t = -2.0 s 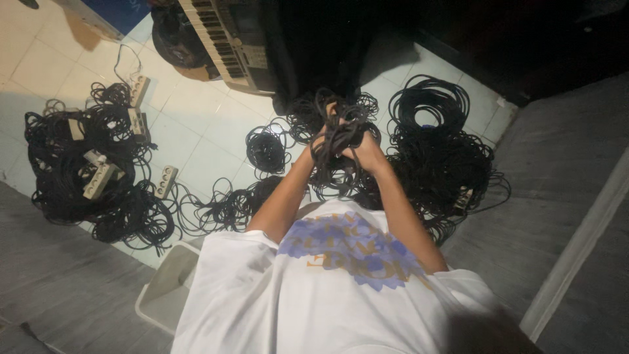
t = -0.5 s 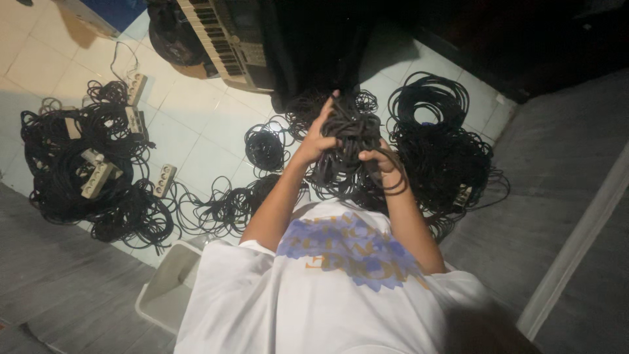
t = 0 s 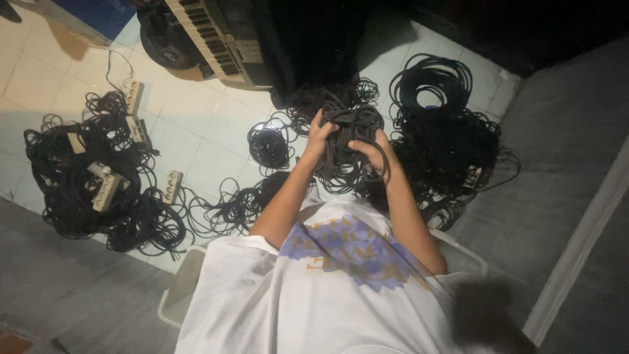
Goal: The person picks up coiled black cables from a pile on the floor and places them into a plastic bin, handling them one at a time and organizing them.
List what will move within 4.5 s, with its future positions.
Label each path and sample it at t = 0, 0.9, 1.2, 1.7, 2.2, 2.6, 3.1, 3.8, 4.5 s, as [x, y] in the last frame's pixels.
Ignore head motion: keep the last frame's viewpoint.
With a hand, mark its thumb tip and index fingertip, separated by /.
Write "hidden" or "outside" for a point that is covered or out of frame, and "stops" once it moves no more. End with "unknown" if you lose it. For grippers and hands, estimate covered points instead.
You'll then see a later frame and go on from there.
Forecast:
thick black cable bundle: [351, 141] [387, 140] [391, 147] [416, 181] [441, 214] [453, 215] [437, 236] [433, 258] [404, 232]
left hand: [334, 128]/[335, 110] [373, 122]/[376, 123] [382, 126]/[391, 122] [422, 160]/[433, 158] [452, 201]/[477, 193] [472, 192]/[487, 191] [452, 207]/[449, 217] [429, 244]/[448, 236] [408, 228]/[420, 215]
right hand: [350, 144]/[351, 129] [376, 146]/[386, 128] [394, 153]/[398, 139] [423, 186]/[425, 176] [455, 232]/[457, 223] [450, 226]/[457, 219] [433, 233]/[423, 237] [431, 270]/[438, 277] [402, 232]/[408, 241]

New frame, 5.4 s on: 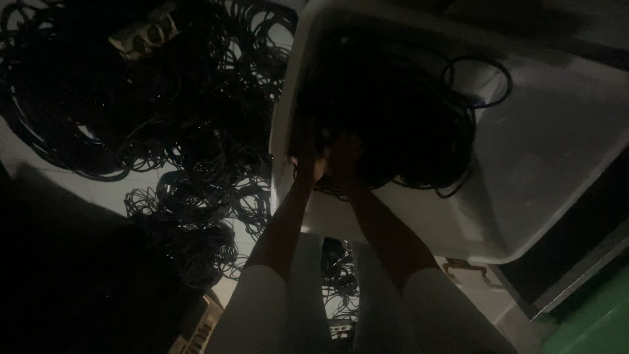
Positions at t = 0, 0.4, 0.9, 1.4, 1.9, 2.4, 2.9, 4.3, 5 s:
thick black cable bundle: [329, 148] [332, 161] [325, 155] [325, 150] [329, 150] [332, 141] [310, 158] [310, 158] hidden
left hand: [329, 151]/[310, 125] [327, 154]/[305, 128] [328, 145]/[298, 111] [339, 144]/[314, 103] [336, 153]/[303, 117] [319, 198]/[304, 165] outside outside outside
right hand: [316, 162]/[345, 135] [327, 174]/[359, 139] [308, 185]/[348, 148] [308, 186]/[339, 150] [311, 181]/[336, 149] [328, 211]/[332, 174] outside/[254, 254] outside outside

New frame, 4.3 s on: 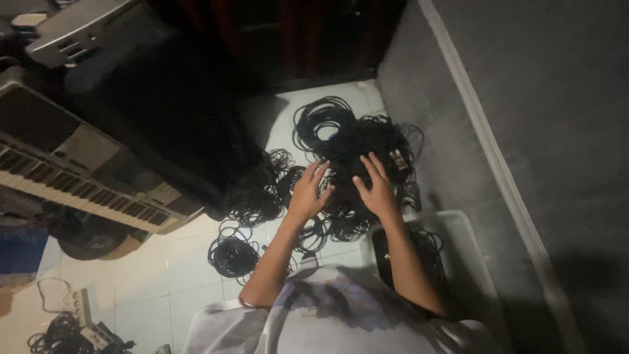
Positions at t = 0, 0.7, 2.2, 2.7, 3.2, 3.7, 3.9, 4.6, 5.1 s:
black cable coil: [292, 185] [292, 185] [292, 185] [292, 185] [301, 193] [301, 203] [297, 210] [290, 213] [274, 204]
left hand: [333, 188]/[327, 161] [299, 171]/[284, 151] [268, 203]/[260, 192] [281, 214]/[273, 206] [275, 206]/[272, 203] [286, 208]/[286, 207] [284, 199]/[284, 197] [255, 201]/[246, 198] [231, 200]/[229, 198]
right hand: [355, 177]/[362, 156] [315, 161]/[314, 140] [279, 193]/[275, 182] [285, 209]/[281, 196] [279, 210]/[283, 199] [281, 215]/[281, 211] [282, 211]/[282, 205] [267, 198]/[271, 198] [252, 197]/[254, 194]

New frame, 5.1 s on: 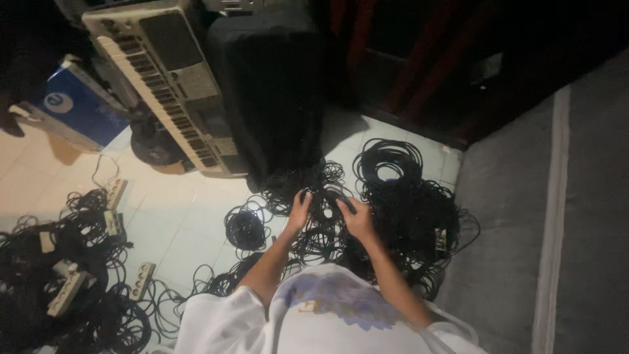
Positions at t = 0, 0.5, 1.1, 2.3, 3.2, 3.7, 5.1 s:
black cable coil: [325, 205] [325, 204] [323, 204] [333, 200] [323, 192] [321, 195] [338, 175]
left hand: [309, 191]/[303, 186] [308, 195]/[321, 205] [304, 187]/[332, 196] [329, 196]/[333, 197] [312, 193]/[278, 173] [305, 202]/[316, 197] [321, 170]/[326, 164]
right hand: [339, 202]/[340, 199] [339, 197]/[339, 195] [333, 203]/[334, 197] [348, 198]/[345, 197] [348, 197]/[346, 196] [342, 188]/[342, 190] [349, 187]/[363, 180]

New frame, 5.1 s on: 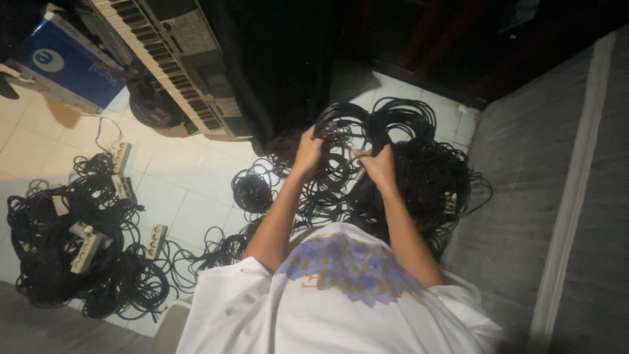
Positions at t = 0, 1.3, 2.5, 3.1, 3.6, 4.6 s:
black cable coil: [344, 138] [345, 139] [347, 157] [358, 159] [344, 158] [345, 162]
left hand: [327, 135]/[331, 128] [330, 145]/[334, 140] [332, 165]/[331, 151] [328, 191]/[328, 182] [314, 166]/[323, 175] [320, 169]/[319, 177]
right hand: [355, 153]/[370, 146] [367, 149]/[364, 147] [352, 158]/[351, 155] [385, 140]/[393, 153] [361, 162]/[364, 160] [359, 163]/[356, 165]

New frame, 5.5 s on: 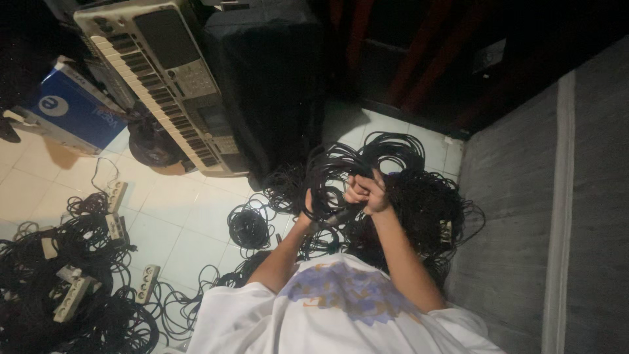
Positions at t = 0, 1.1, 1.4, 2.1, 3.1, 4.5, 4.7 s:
black cable coil: [339, 179] [349, 182] [344, 184] [349, 189] [343, 189] [340, 179] [335, 175]
left hand: [309, 185]/[334, 190] [347, 225]/[335, 224] [351, 221]/[351, 212] [345, 194]/[347, 175] [318, 189]/[323, 180] [325, 185]/[341, 192] [317, 172]/[341, 173]
right hand: [360, 176]/[353, 181] [353, 174]/[354, 171] [351, 187]/[358, 177] [357, 203]/[355, 196] [364, 183]/[358, 179] [345, 190]/[347, 182] [339, 195]/[347, 181]

